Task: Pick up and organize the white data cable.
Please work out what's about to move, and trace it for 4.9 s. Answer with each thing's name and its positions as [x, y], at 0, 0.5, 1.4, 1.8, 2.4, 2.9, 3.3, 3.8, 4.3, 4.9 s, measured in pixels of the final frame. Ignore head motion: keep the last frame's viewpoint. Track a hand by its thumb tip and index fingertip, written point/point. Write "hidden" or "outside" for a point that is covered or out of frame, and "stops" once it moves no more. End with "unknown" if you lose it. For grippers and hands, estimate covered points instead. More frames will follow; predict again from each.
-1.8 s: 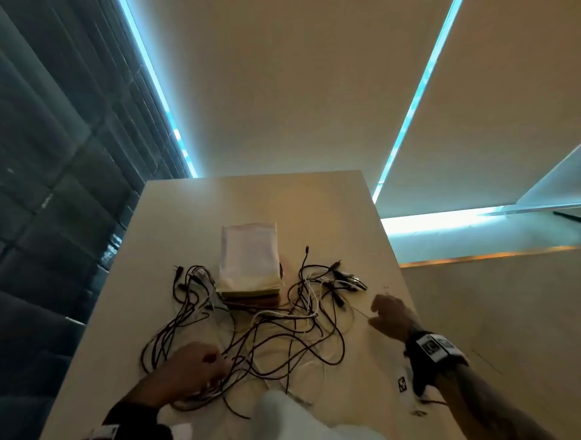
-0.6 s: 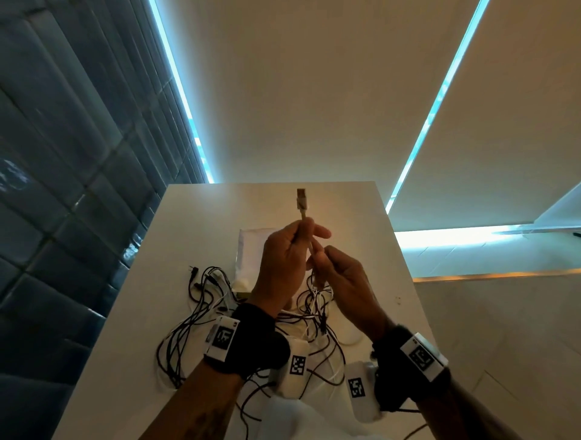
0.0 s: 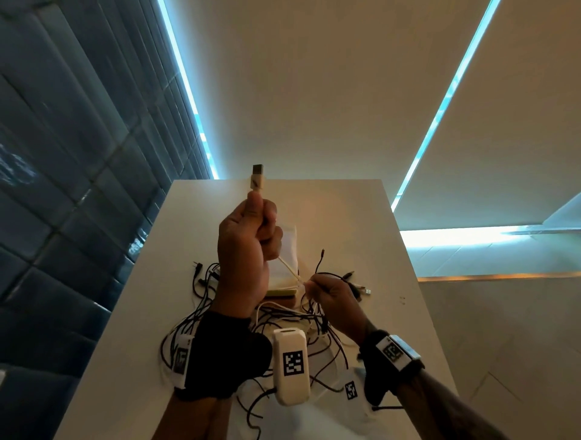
white data cable: [283, 262] [282, 277] [319, 282] [318, 304] [306, 289] [286, 324] [267, 339] [269, 322] [265, 330] [267, 318]
black data cable with slim plug: [327, 334] [327, 334] [327, 334] [327, 334] [327, 334] [327, 334] [325, 338] [320, 269] [279, 288] [275, 304]
left hand: [252, 196]/[275, 221] [254, 204]/[271, 226] [272, 235]/[278, 263] [286, 222]/[304, 230] [251, 213]/[255, 217] [263, 239]/[271, 253] [262, 256]/[273, 270] [274, 248]/[287, 256] [268, 234]/[286, 247] [247, 233]/[263, 251]
right hand: [309, 283]/[308, 297] [323, 267]/[318, 278] [399, 336]/[401, 352] [417, 402]/[435, 404] [376, 335]/[383, 359] [362, 336]/[338, 334] [332, 329]/[323, 329] [316, 256]/[309, 257] [291, 277]/[286, 291] [281, 284]/[284, 301]

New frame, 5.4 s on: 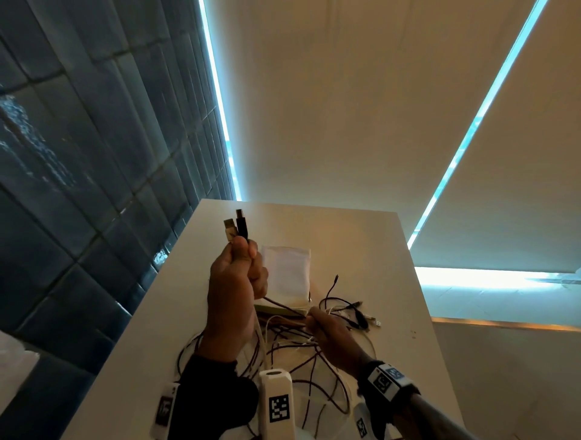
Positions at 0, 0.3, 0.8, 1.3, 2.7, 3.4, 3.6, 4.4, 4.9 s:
white data cable: [260, 334] [253, 331] [260, 314] [260, 324] [250, 316] [239, 326] [232, 326] [245, 321] [244, 329]
black data cable with slim plug: [281, 306] [284, 280] [264, 282] [270, 285] [257, 289] [247, 279] [240, 279] [253, 275] [253, 277]
left hand: [244, 242]/[257, 256] [234, 245]/[250, 262] [231, 243]/[249, 259] [238, 243]/[250, 263] [228, 245]/[239, 261] [214, 245]/[226, 265] [214, 242]/[224, 262] [213, 243]/[226, 260] [212, 244]/[228, 266]
right hand: [306, 318]/[307, 330] [308, 291]/[303, 303] [279, 301]/[278, 316] [291, 316]/[293, 335] [271, 311]/[267, 327] [283, 330]/[284, 347] [290, 305]/[287, 317] [269, 306]/[265, 320] [280, 325]/[280, 340]

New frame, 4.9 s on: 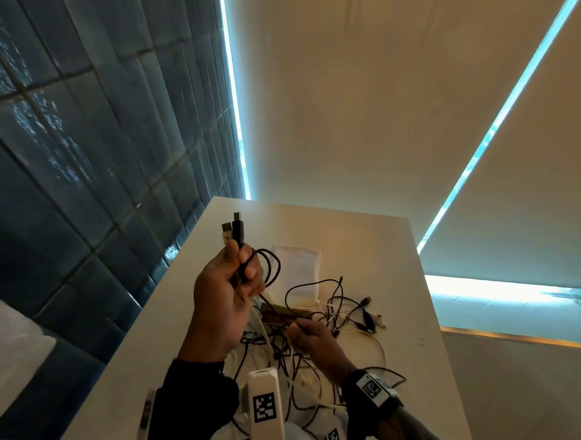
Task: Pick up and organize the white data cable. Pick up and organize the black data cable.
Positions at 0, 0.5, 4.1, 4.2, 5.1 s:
white data cable: [260, 325] [251, 321] [337, 355] [337, 355] [309, 347]
black data cable with slim plug: [269, 274] [267, 277] [364, 357] [360, 364] [330, 352]
black data cable with thick plug: [367, 319] [367, 319] [367, 319] [367, 319] [366, 306]
left hand: [231, 240]/[246, 261] [234, 248]/[248, 265] [320, 257]/[332, 277] [324, 261]/[336, 281] [305, 269]/[316, 292]
right hand: [290, 324]/[290, 339] [291, 285]/[288, 290] unknown

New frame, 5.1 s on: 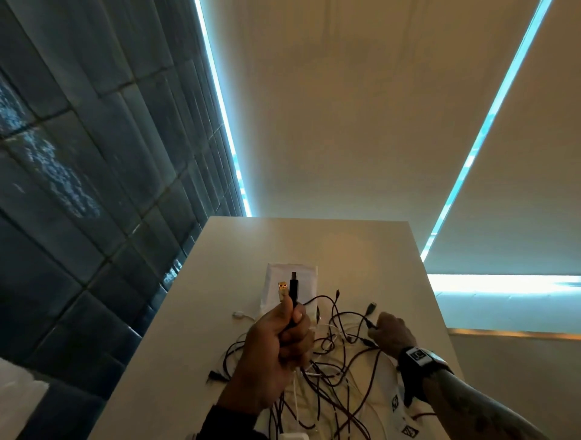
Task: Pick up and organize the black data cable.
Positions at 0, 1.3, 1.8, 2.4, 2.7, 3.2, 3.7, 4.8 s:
white data cable: [295, 381] [283, 369] [266, 356] [244, 365] [261, 356] [267, 352] [254, 355] [261, 348]
black data cable with slim plug: [318, 386] [277, 287] [236, 276] [222, 285] [241, 287] [234, 271] [217, 269] [225, 267]
black data cable with thick plug: [366, 321] [272, 292] [265, 336] [271, 340] [260, 328] [263, 322] [249, 318] [248, 309]
left hand: [289, 295]/[300, 319] [285, 284]/[300, 296] [246, 278]/[260, 294] [234, 287]/[243, 304] [250, 289]/[268, 297] [244, 275]/[254, 292] [229, 272]/[238, 289] [237, 272]/[247, 286]
right hand: [368, 329]/[376, 327] [297, 311]/[292, 323] [304, 332]/[304, 349] [312, 314]/[311, 327] [292, 328]/[290, 335] [306, 342]/[309, 359] [314, 343]/[314, 362] [290, 332]/[289, 351]

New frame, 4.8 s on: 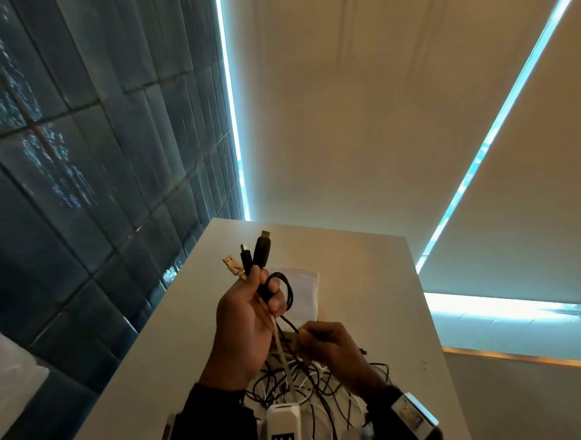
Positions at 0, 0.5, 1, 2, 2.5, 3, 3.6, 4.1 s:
white data cable: [278, 340] [271, 346] [268, 335] [268, 343] [256, 335] [270, 340] [261, 339] [253, 336]
black data cable with slim plug: [247, 261] [237, 262] [249, 269] [237, 256] [237, 266] [257, 270] [234, 256] [229, 259]
black data cable with thick plug: [283, 295] [274, 297] [281, 282] [271, 292] [270, 297] [276, 297] [269, 289] [263, 297]
left hand: [257, 267]/[267, 281] [247, 268]/[258, 280] [259, 275]/[273, 284] [243, 264]/[254, 278] [244, 274]/[253, 287] [263, 277]/[274, 290] [241, 264]/[250, 280] [237, 267]/[247, 282]
right hand: [299, 330]/[298, 349] [307, 341]/[308, 358] [304, 298]/[305, 307] [298, 333]/[295, 353] [308, 302]/[309, 314] [286, 325]/[288, 331] [295, 331]/[297, 350] [309, 326]/[307, 339]

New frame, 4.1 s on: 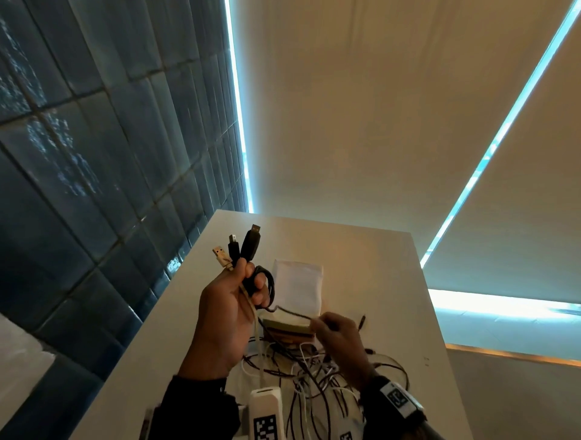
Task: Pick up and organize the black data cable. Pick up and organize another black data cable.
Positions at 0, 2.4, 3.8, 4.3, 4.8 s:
white data cable: [257, 328] hidden [339, 299] [328, 334] [326, 358]
black data cable with slim plug: [234, 251] hidden [346, 300] [345, 345] [337, 371]
black data cable with thick plug: [267, 290] hidden [344, 284] [329, 330] [332, 354]

